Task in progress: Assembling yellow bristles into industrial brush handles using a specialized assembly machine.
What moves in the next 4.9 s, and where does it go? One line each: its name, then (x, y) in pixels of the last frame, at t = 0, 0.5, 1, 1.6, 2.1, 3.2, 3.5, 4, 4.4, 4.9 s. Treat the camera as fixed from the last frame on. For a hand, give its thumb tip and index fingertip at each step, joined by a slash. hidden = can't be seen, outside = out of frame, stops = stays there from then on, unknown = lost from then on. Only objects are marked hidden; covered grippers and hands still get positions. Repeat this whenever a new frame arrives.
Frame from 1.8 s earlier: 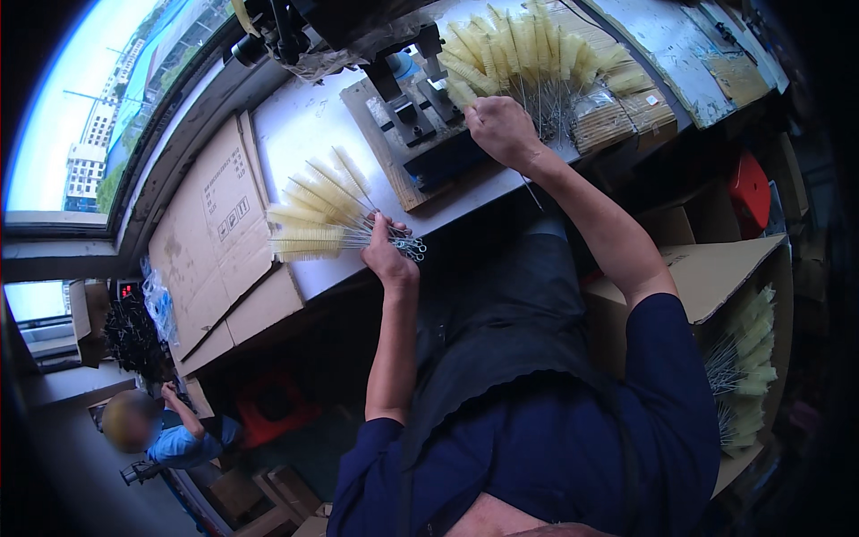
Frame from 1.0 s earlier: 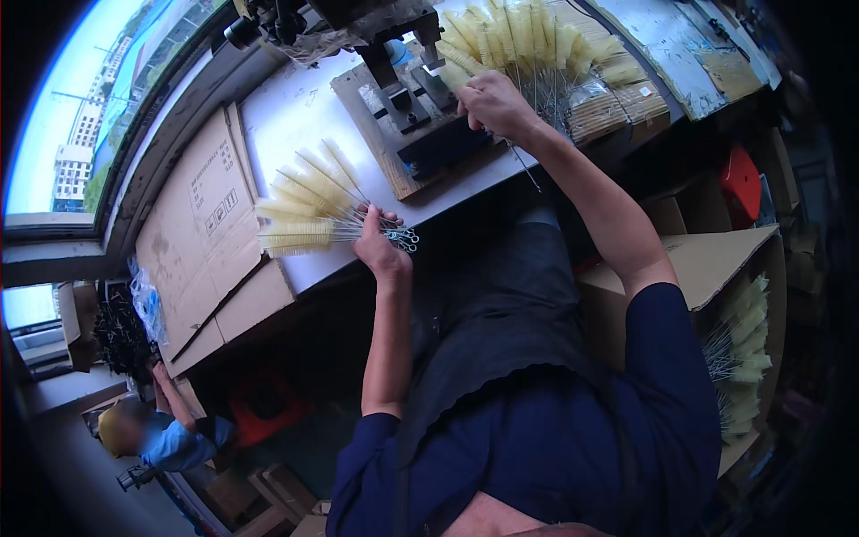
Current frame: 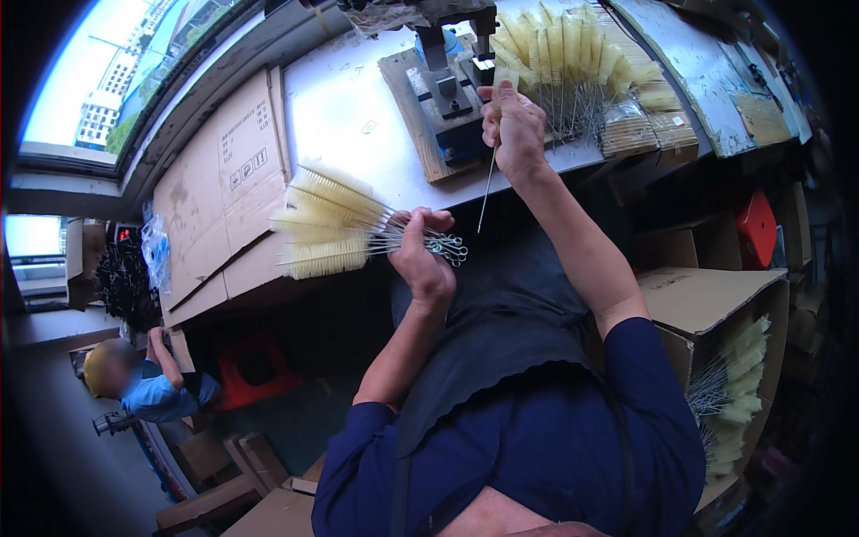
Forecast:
bunch of yellow wire-handled brushes: (349, 228) (342, 203) (336, 188) (332, 190) (337, 184) (354, 199) (386, 186) (339, 220) (333, 188) (334, 187)
yellow wire-handled brush: (498, 134) (471, 135) (459, 125) (512, 129) (519, 129) hidden hidden hidden hidden hidden
yellow wire-handled brush: hidden hidden hidden hidden hidden (410, 141) (452, 146) (462, 141) (438, 85) (437, 139)
left hand: (422, 213)/(420, 212) (403, 203)/(400, 202) (395, 188)/(389, 189) (379, 185)/(384, 187) (388, 185)/(388, 183) (417, 193)/(410, 193) (462, 203)/(457, 201) (411, 222)/(414, 215) (385, 183)/(387, 183) (387, 182)/(387, 182)
right hand: (503, 83)/(481, 95) (450, 88)/(438, 105) (451, 72)/(431, 101) (496, 96)/(493, 117) (492, 85)/(495, 102) (491, 92)/(505, 85) (438, 131)/(437, 142) (447, 102)/(437, 119) (457, 74)/(436, 105) (424, 97)/(414, 121)

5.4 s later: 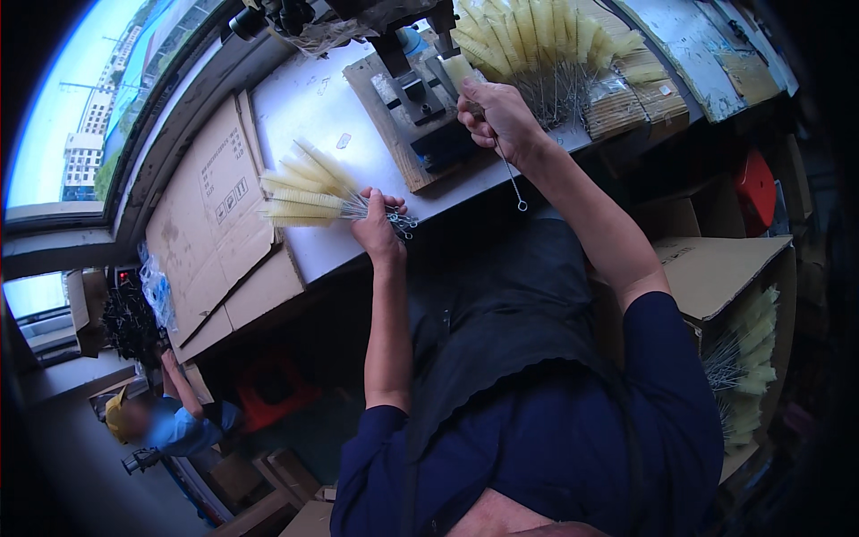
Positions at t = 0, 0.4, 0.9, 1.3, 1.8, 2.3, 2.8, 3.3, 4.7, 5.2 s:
bunch of yellow wire-handled brushes: (322, 192) (321, 193) (319, 198) (314, 210) (353, 181) (383, 175) (368, 207) (350, 200) (330, 193) (324, 195)
yellow wire-handled brush: (486, 124) (493, 120) (491, 118) (517, 101) hidden hidden hidden hidden hidden hidden
yellow wire-handled brush: hidden hidden hidden hidden hidden hidden (470, 125) (454, 132) (497, 120) (494, 116)
left hand: (375, 193)/(374, 191) (370, 194)/(372, 192) (354, 196)/(362, 189) (341, 203)/(356, 193) (404, 195)/(412, 184) (449, 208)/(440, 199) (426, 217)/(425, 207) (404, 203)/(402, 196) (372, 190)/(380, 193) (363, 195)/(370, 193)
right hand: (465, 82)/(465, 106) (462, 78)/(467, 97) (461, 76)/(467, 96) (487, 60)/(492, 82) (424, 125)/(433, 118) (401, 154)/(409, 146) (465, 97)/(457, 112) (430, 97)/(428, 115) (471, 84)/(474, 107) (465, 82)/(469, 103)

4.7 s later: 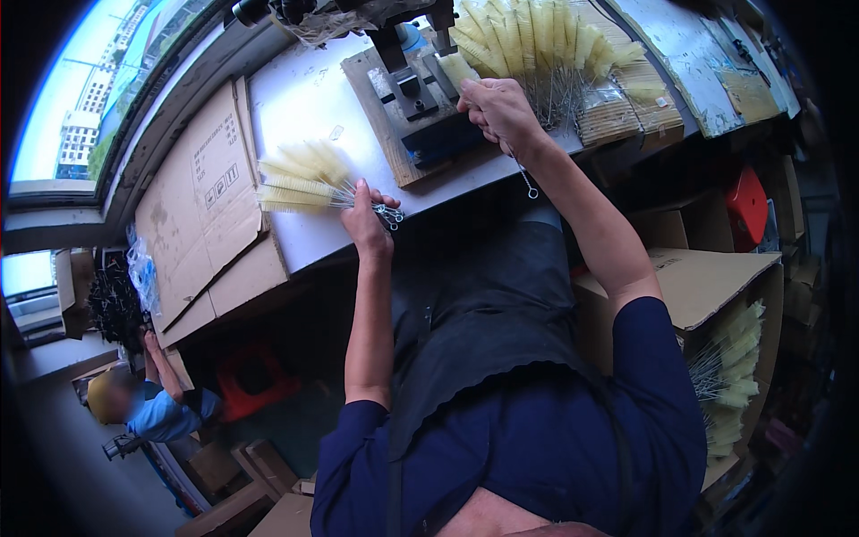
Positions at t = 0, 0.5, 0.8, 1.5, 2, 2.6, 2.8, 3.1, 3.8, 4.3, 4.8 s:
bunch of yellow wire-handled brushes: (319, 184) (313, 186) (309, 191) (317, 191) (352, 192) (323, 197) (320, 196) (315, 194) (314, 187) (315, 191) (316, 196)
yellow wire-handled brush: (489, 121) (486, 117) (488, 112) (560, 45) hidden hidden hidden hidden hidden hidden hidden
yellow wire-handled brush: hidden hidden hidden hidden (399, 148) (438, 138) (439, 133) (423, 118) (480, 125) (486, 119) (500, 119)
left hand: (360, 184)/(369, 188) (352, 189)/(359, 187) (348, 191)/(351, 188) (360, 196)/(359, 190) (419, 218)/(422, 215) (377, 208)/(382, 204) unknown
right hand: (466, 84)/(466, 107) (459, 82)/(462, 102) (457, 80)/(459, 99) (544, 29)/(559, 30) (381, 140)/(385, 146) (418, 103)/(414, 127) (421, 89)/(412, 117) (424, 67)/(397, 106) (462, 85)/(459, 111) (461, 77)/(462, 99) (483, 73)/(478, 96)

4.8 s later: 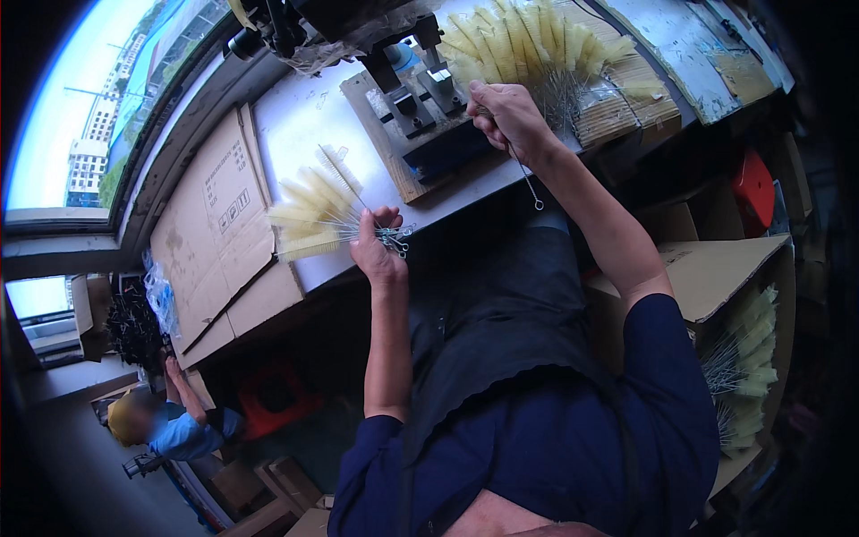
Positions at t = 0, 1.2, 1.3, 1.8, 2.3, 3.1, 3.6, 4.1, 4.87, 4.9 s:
bunch of yellow wire-handled brushes: (326, 215) (341, 239) (356, 215) (316, 243) (314, 225) (330, 203) (329, 207) (326, 210) (358, 215) (362, 213)
yellow wire-handled brush: hidden (433, 155) (432, 155) (440, 150) (412, 148) (482, 133) (487, 128) (489, 128) hidden hidden
left hand: (365, 213)/(376, 212) (398, 238)/(408, 235) (410, 234)/(419, 232) (358, 238)/(371, 244) (358, 222)/(371, 227) (365, 208)/(371, 207) (371, 210)/(367, 206) (370, 212)/(367, 206) (425, 214)/(418, 215) (432, 216)/(426, 216)
right hand: (477, 84)/(475, 107) (419, 112)/(412, 127) (421, 112)/(411, 126) (412, 104)/(403, 124) (410, 85)/(390, 124) (460, 93)/(460, 115) (463, 90)/(469, 108) (460, 89)/(464, 106) (433, 122)/(451, 110) (418, 141)/(435, 132)

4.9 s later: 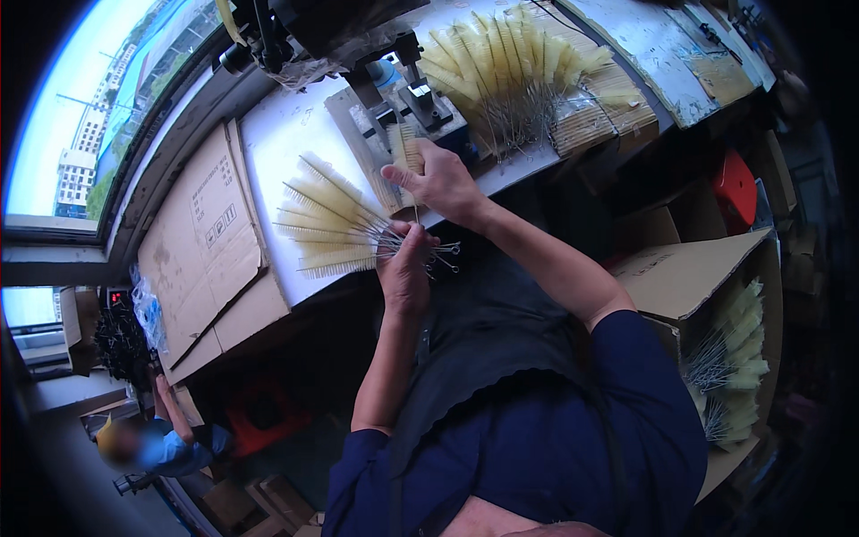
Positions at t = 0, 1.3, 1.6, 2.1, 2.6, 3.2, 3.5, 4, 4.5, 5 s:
bunch of yellow wire-handled brushes: (346, 226) (307, 239) (307, 237) (313, 218) (312, 220) (320, 213) (328, 213) (313, 233) (311, 225) (317, 217)
yellow wire-handled brush: (411, 181) (400, 162) (398, 172) (458, 147) (464, 143) (488, 97) hidden hidden hidden hidden
yellow wire-handled brush: hidden hidden hidden hidden hidden hidden (391, 185) (422, 169) (408, 124) (442, 158)
left hand: (414, 227)/(408, 228) (355, 231)/(347, 223) (355, 231)/(347, 226) (356, 226)/(351, 222) (358, 224)/(350, 223) (373, 221)/(364, 221) (404, 222)/(389, 232) (370, 232)/(369, 235) (361, 228)/(359, 231) (342, 226)/(352, 226)
right hand: (400, 154)/(416, 146) (398, 103)/(376, 140) (386, 139)/(382, 160) (443, 111)/(445, 132) (443, 109)/(447, 128) (468, 67)/(483, 73) (401, 156)/(414, 148) (403, 131)/(402, 152) (405, 99)/(385, 138) (425, 130)/(427, 151)

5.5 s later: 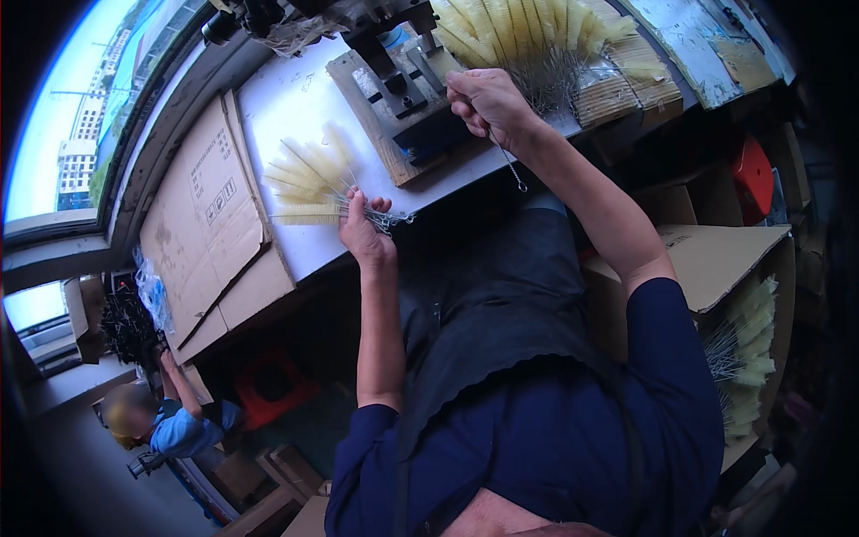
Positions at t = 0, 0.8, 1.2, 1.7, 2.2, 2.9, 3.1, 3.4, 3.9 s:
bunch of yellow wire-handled brushes: (322, 187) (321, 191) (331, 183) (329, 192) (362, 194) (320, 206) (310, 202) (316, 215) (315, 206)
yellow wire-handled brush: (481, 115) (481, 111) (482, 108) (501, 56) hidden hidden hidden hidden hidden
yellow wire-handled brush: hidden hidden hidden hidden (424, 136) (395, 71) (404, 112) (423, 134) (425, 126)
left hand: (356, 195)/(356, 191) (360, 199)/(354, 197) (365, 193)/(361, 187) (375, 198)/(372, 192) (424, 209)/(425, 201) (372, 204)/(369, 200) (367, 195)/(364, 190) (372, 209)/(369, 206) (367, 204)/(367, 200)
right hand: (451, 77)/(455, 97) (454, 70)/(458, 90) (455, 68)/(459, 87) (483, 27)/(499, 31) (399, 116)/(400, 132) (414, 68)/(398, 110) (399, 60)/(387, 95) (397, 88)/(395, 108) (397, 100)/(406, 120)

